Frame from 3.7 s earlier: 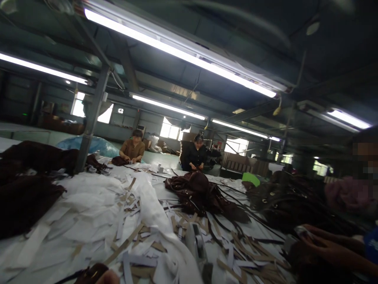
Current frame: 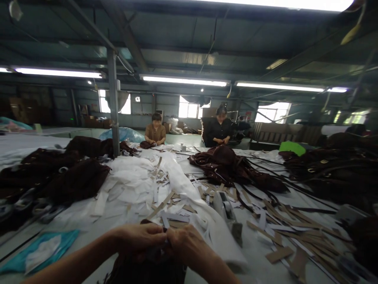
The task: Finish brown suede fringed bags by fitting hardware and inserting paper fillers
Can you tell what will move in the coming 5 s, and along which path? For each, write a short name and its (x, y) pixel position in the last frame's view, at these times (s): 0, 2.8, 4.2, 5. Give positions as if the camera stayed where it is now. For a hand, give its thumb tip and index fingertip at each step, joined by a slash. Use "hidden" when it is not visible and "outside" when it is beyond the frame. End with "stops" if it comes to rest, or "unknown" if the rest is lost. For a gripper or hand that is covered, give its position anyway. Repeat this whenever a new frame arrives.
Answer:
cardboard strip: hidden hidden (198, 241) (198, 251)
left hand: (168, 231)/(166, 237) (162, 232)/(161, 247) (161, 235)/(161, 248) (158, 230)/(159, 246)
right hand: (165, 244)/(170, 241) (180, 219)/(176, 223) (217, 255)/(204, 245) (202, 262)/(197, 256)

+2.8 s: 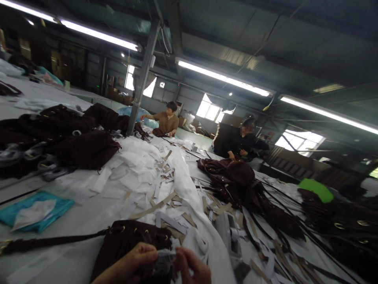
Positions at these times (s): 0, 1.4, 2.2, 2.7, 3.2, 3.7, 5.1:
coiled strap wrapped in tissue: (164, 261) (160, 263) (158, 257) (162, 244) (170, 259) (166, 260) (156, 260)
cardboard strip: hidden (194, 271) (190, 281) (171, 272) (166, 250) (158, 248) (158, 256)
left hand: (159, 250)/(152, 266) (157, 254)/(153, 268) (154, 242)/(150, 262) (160, 227)/(152, 247) (168, 258)/(163, 228) (161, 262)/(159, 262) (160, 269)/(162, 272)
right hand: (183, 241)/(176, 241) outside/(201, 280) outside outside (166, 261)/(158, 261) (156, 260)/(154, 265) (163, 262)/(161, 252)

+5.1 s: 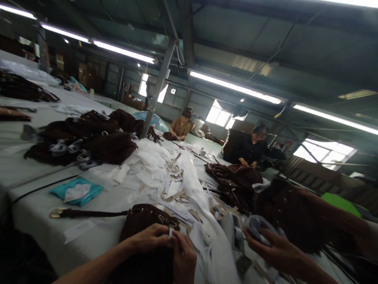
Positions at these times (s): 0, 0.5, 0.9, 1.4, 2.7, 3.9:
cardboard strip: (171, 232) hidden hidden hidden hidden (165, 239)
left hand: (173, 238)/(174, 243) (171, 223)/(166, 238) (172, 225)/(163, 238) (169, 245)/(169, 245) (168, 235)/(167, 235) (167, 239)/(167, 241)
right hand: (174, 238)/(173, 231) (171, 239)/(165, 237) (171, 237)/(167, 245) (172, 233)/(174, 224) (174, 245)/(167, 230) (246, 267)/(244, 274)

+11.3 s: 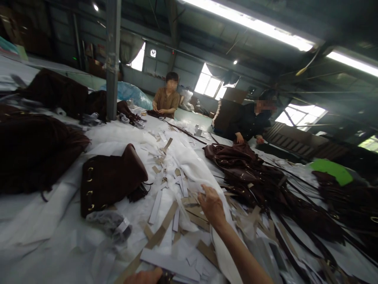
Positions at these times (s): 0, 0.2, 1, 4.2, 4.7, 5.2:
right hand: (199, 196)/(200, 188) (171, 214)/(171, 209) (173, 226)/(175, 234) (161, 226)/(170, 240) (150, 237)/(154, 230) unknown

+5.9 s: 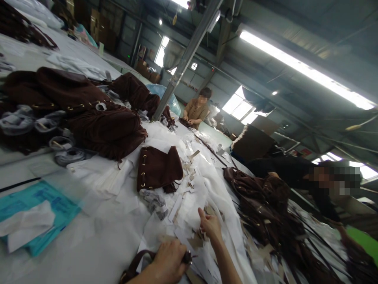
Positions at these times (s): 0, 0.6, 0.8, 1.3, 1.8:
brown suede bag with buckle strap: (151, 270) (151, 270) (149, 275) outside hidden
small white tissue strip: hidden (200, 220) (205, 236) outside hidden
left hand: (187, 264)/(187, 257) (185, 258)/(187, 252) (185, 243)/(185, 240) outside outside
right hand: (201, 208)/(201, 221) (203, 216)/(201, 217) (209, 232)/(207, 225) outside unknown

